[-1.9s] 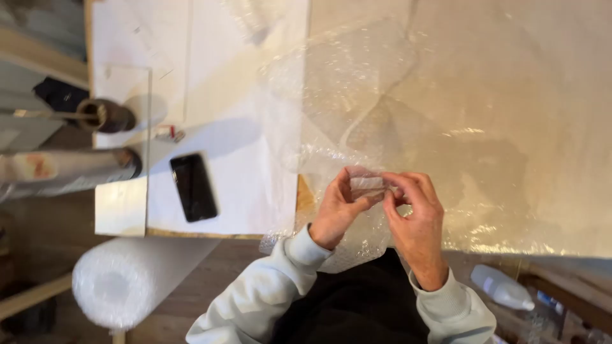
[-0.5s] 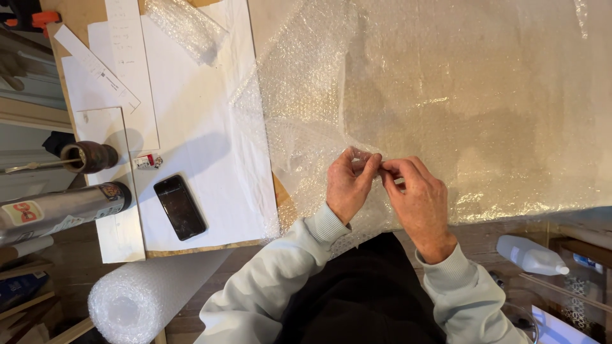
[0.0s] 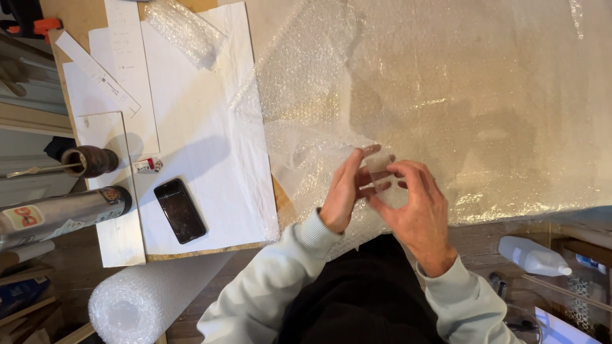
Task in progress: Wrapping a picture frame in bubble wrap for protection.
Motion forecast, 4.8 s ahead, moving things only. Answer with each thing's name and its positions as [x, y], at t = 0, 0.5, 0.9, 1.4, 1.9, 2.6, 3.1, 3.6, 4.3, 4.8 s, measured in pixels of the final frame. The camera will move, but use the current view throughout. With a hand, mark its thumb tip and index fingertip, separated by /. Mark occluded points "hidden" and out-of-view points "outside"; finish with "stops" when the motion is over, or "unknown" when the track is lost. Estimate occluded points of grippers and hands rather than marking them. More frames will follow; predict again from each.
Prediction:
sheet of bubble wrap: [320, 129] [317, 140] [321, 179] [320, 181] [306, 162] [309, 171] [311, 162] [309, 161] [319, 157] [316, 161]
left hand: [358, 151]/[379, 147] [377, 185]/[390, 169] [365, 186]/[372, 183] [366, 186]/[372, 180] [330, 230]/[334, 197] [325, 216]/[324, 205] [336, 204]/[333, 205] [340, 201]/[330, 201] [349, 199]/[349, 205] [351, 198]/[343, 209]
right hand: [372, 191]/[391, 165] [410, 195]/[404, 174] [410, 211]/[402, 191] [397, 202]/[395, 196] [346, 226]/[348, 216] [332, 229]/[332, 211] [350, 227]/[352, 202] [353, 225]/[353, 205] [357, 218]/[360, 206] [363, 222]/[364, 212]

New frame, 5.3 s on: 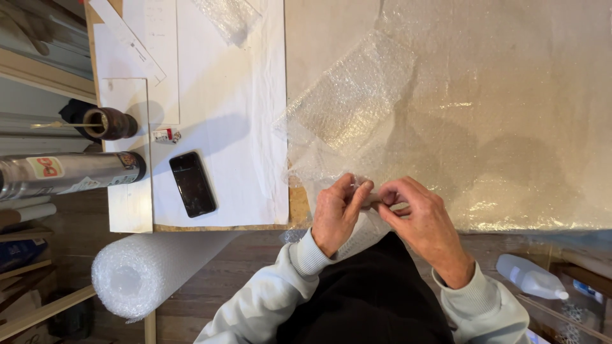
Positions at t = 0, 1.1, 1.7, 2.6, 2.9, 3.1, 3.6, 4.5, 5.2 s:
left hand: [368, 185]/[355, 196] [363, 184]/[362, 184] [363, 181]/[361, 179] [359, 174]/[359, 172] [361, 174]/[358, 170] [370, 175]/[364, 173] [357, 167]/[355, 166] [366, 174]/[360, 174] [363, 173]/[357, 168]
right hand: [381, 206]/[385, 193] [378, 205]/[382, 189] [378, 199]/[379, 187] [381, 196]/[382, 188] [383, 190]/[382, 179] [386, 189]/[393, 180] [387, 194]/[391, 184] [380, 194]/[388, 190] [377, 189]/[380, 178]

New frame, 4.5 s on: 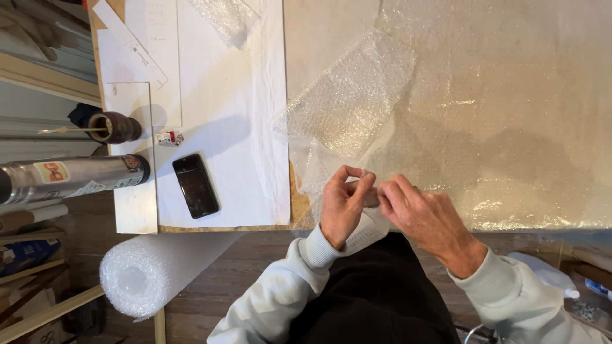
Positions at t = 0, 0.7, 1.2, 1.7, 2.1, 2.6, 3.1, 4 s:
sheet of bubble wrap: [342, 139] [342, 137] [342, 136] [340, 136] [336, 136] [334, 138] [366, 168] [354, 162]
left hand: [370, 178]/[364, 177] [367, 177]/[361, 172] [362, 176]/[361, 174] [348, 176]/[351, 175] [353, 189]/[351, 178] [350, 198]/[344, 173] [294, 126]/[310, 120] [292, 87]/[299, 85]
right hand: [384, 198]/[392, 193] [381, 194]/[384, 183] [385, 198]/[382, 187] [373, 216]/[372, 208] [383, 222]/[379, 215] [373, 216]/[377, 205] [468, 172]/[468, 161] [412, 230]/[415, 224]

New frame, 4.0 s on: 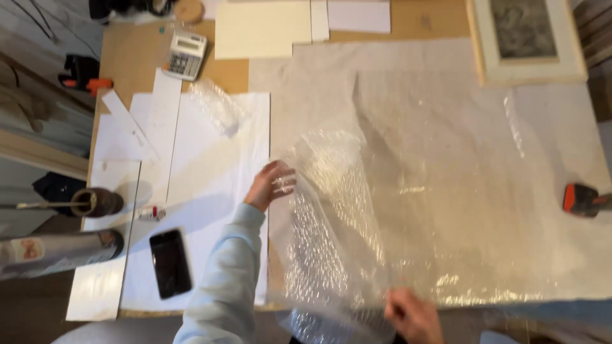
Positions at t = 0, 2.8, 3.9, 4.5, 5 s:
sheet of bubble wrap: [330, 229] [389, 152] [377, 198] stops
small picture frame with brown backing: hidden outside [381, 148] [376, 150] [375, 147]
left hand: [274, 160]/[280, 156] [390, 134]/[374, 107] [334, 138]/[334, 128] [335, 139]/[334, 130] [326, 155]/[320, 152]
right hand: [386, 298]/[388, 292] outside [387, 201]/[374, 192] [375, 202]/[367, 194] [378, 201]/[366, 192]

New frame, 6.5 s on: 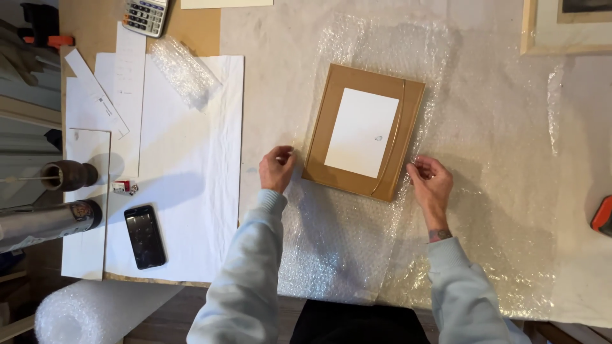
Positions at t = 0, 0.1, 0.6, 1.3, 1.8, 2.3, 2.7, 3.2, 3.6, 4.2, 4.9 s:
sheet of bubble wrap: [349, 194] [348, 196] [352, 201] [352, 201] [335, 218] [311, 277] [316, 269] [330, 255] [352, 222] stops
black smartphone: [144, 237] [144, 237] [144, 237] [144, 237] [144, 237] [144, 237] [144, 237] [144, 237] [144, 237] [159, 240] [147, 249]
left hand: [293, 155]/[290, 150] [289, 164]/[287, 157] [353, 262]/[349, 243] [274, 305]/[253, 296] [280, 297]/[272, 285] [270, 343]/[270, 326] outside outside [197, 301]/[157, 300] [178, 235]/[147, 241] [151, 267]/[139, 236]
right hand: [411, 167]/[418, 157] [413, 166]/[420, 156] [422, 88]/[425, 77] [429, 218]/[425, 213] [383, 321]/[377, 306] outside/[350, 334] outside outside [361, 332]/[366, 316] [341, 327]/[338, 316] [175, 254]/[180, 237]

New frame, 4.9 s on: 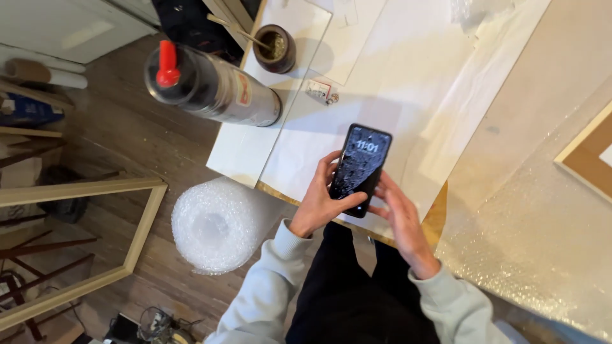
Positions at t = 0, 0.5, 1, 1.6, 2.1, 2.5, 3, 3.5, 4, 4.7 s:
black smartphone: [360, 170] [376, 175] [384, 175] [389, 186] [397, 190] [399, 187] [402, 184] [408, 185] [408, 185] [400, 182]
left hand: [363, 194]/[338, 150] [369, 201]/[359, 154] [372, 211]/[363, 155] [357, 217]/[365, 163] [365, 230]/[371, 173] [367, 211]/[376, 168] [376, 202]/[377, 164] [369, 208]/[380, 163] [377, 209]/[379, 163] [375, 209]/[374, 162]
right hand: [391, 189]/[379, 169] [416, 209]/[401, 182] [432, 219]/[410, 186] [439, 229]/[420, 194] [406, 220]/[417, 186] [429, 232]/[432, 203] [401, 232]/[404, 200] [421, 236]/[424, 198] [405, 239]/[413, 197] [436, 281]/[437, 237]

